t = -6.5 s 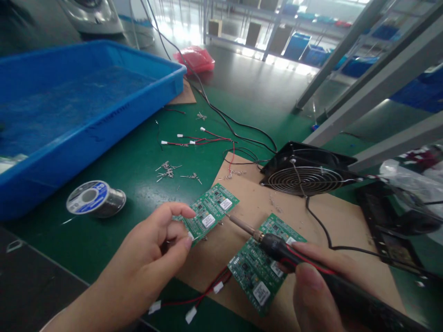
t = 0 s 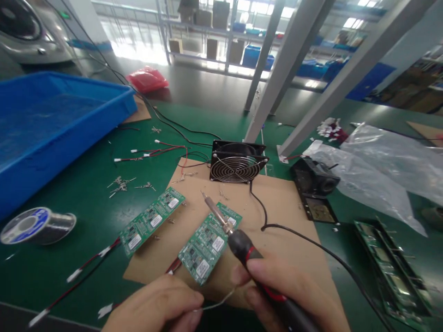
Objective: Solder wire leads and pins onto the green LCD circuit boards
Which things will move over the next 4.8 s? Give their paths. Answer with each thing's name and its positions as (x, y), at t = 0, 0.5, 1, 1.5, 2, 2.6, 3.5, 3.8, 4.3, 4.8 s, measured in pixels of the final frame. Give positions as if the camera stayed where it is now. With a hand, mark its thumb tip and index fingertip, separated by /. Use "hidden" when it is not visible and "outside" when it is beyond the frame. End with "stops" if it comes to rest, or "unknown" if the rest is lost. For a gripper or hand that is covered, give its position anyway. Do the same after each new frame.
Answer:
black and red soldering iron: (258, 269) (338, 232) (337, 239) (329, 238) (327, 239) (324, 240) (322, 238) (312, 242) (305, 239) (303, 239)
green LCD circuit board panel with leads: (209, 243) (209, 243) (220, 236) (218, 236) (216, 238) (215, 235) stops
piece of solder wire: (216, 303) (223, 209) hidden hidden hidden hidden hidden (229, 215) stops
right hand: (258, 289)/(258, 265) (333, 232)/(324, 213) (331, 237)/(323, 220) (320, 239)/(316, 222) (324, 239)/(315, 222) (323, 240)/(312, 223) (316, 236)/(308, 222) (300, 236)/(298, 226) (290, 230)/(288, 224) (288, 228)/(286, 224)

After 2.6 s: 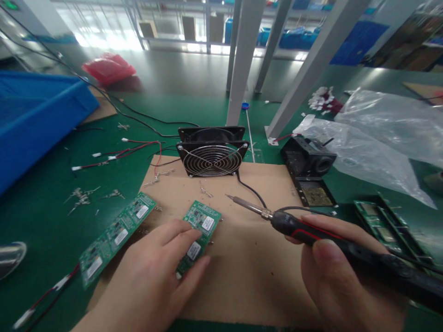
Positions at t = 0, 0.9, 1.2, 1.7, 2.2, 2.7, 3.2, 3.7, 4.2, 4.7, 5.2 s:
black and red soldering iron: (320, 240) (318, 239) (305, 245) (296, 242) (293, 241) (293, 241) (293, 241) (293, 241) (307, 253) (279, 264) (277, 262)
piece of solder wire: hidden hidden (206, 218) (205, 216) (206, 217) (207, 217) (208, 215) (208, 214) (183, 233) (193, 246) (195, 246)
left hand: (202, 250)/(206, 236) (189, 223)/(191, 222) (201, 218)/(202, 222) (197, 217)/(198, 222) (200, 216)/(202, 221) (200, 218)/(203, 222) (201, 217)/(205, 221) (200, 216)/(203, 220) (171, 236)/(175, 240) (182, 252)/(184, 269) (186, 249)/(189, 261)
right hand: (319, 240)/(305, 218) (309, 237)/(299, 218) (289, 238)/(287, 224) (278, 230)/(274, 222) (274, 229)/(272, 222) (274, 230)/(272, 221) (274, 231)/(272, 222) (275, 232)/(273, 222) (294, 243)/(287, 230) (262, 252)/(256, 247) (261, 254)/(258, 247)

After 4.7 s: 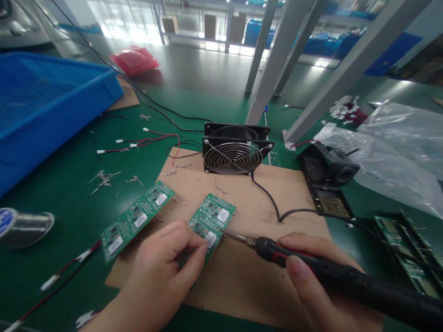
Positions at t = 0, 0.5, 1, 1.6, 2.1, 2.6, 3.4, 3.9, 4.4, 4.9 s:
black and red soldering iron: (306, 267) (302, 264) (301, 264) (301, 264) (318, 281) (310, 291) (312, 292) (303, 284) (272, 284) (267, 280)
green LCD circuit board panel with leads: (205, 236) (205, 236) (205, 236) (205, 236) (205, 236) (202, 236) (199, 224) (200, 224) stops
piece of solder wire: (211, 239) (212, 239) (213, 238) (216, 236) (180, 254) hidden hidden hidden hidden hidden
left hand: (201, 243)/(202, 260) (204, 240)/(206, 253) (205, 240)/(207, 252) (208, 238)/(211, 247) (167, 263)/(171, 269) (183, 282)/(196, 268) (194, 263)/(196, 246) (187, 264)/(191, 245) (175, 255)/(179, 230) (182, 252)/(184, 222)
right hand: (287, 253)/(281, 247) (285, 254)/(282, 247) (284, 252)/(279, 245) (285, 254)/(281, 245) (312, 272)/(302, 257) (305, 284)/(295, 265) (307, 282)/(299, 263) (302, 279)/(294, 261) (264, 276)/(261, 263) (257, 271)/(255, 260)

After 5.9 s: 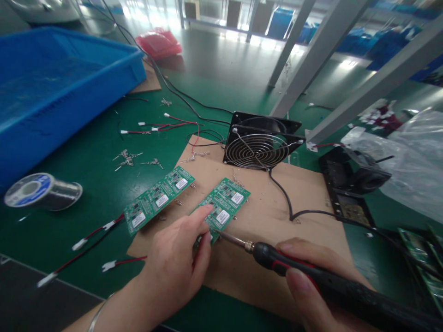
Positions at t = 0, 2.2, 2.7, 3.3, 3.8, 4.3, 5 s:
black and red soldering iron: (298, 271) (415, 199) stops
green LCD circuit board panel with leads: (159, 198) (158, 199) (149, 188) (171, 198) (185, 195) (189, 192) (186, 192)
left hand: (205, 233)/(214, 207) (134, 225)/(133, 199) (135, 200)/(147, 189) (126, 191)/(157, 178) (159, 204)/(177, 189) (166, 194)/(172, 189) (166, 194)/(177, 185)
right hand: (286, 268)/(284, 255) (423, 209)/(409, 200) (328, 190)/(318, 181) (187, 182)/(187, 179) (202, 184)/(203, 174) (205, 183)/(204, 181) (200, 183)/(201, 186)

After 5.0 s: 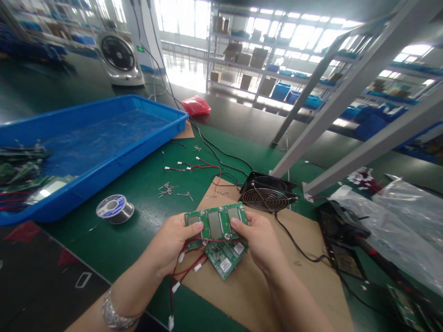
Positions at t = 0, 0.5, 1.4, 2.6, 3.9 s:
green LCD circuit board panel with leads: (215, 224) (216, 222) (163, 226) hidden (160, 221)
single green LCD circuit board: hidden hidden (207, 216) (198, 218) (198, 221)
left hand: (211, 224)/(214, 219) (208, 220)/(209, 216) (159, 226)/(167, 204) unknown
right hand: (229, 220)/(226, 221) (233, 218)/(229, 215) (202, 215)/(200, 212) (196, 223)/(195, 211) (185, 218)/(187, 208)

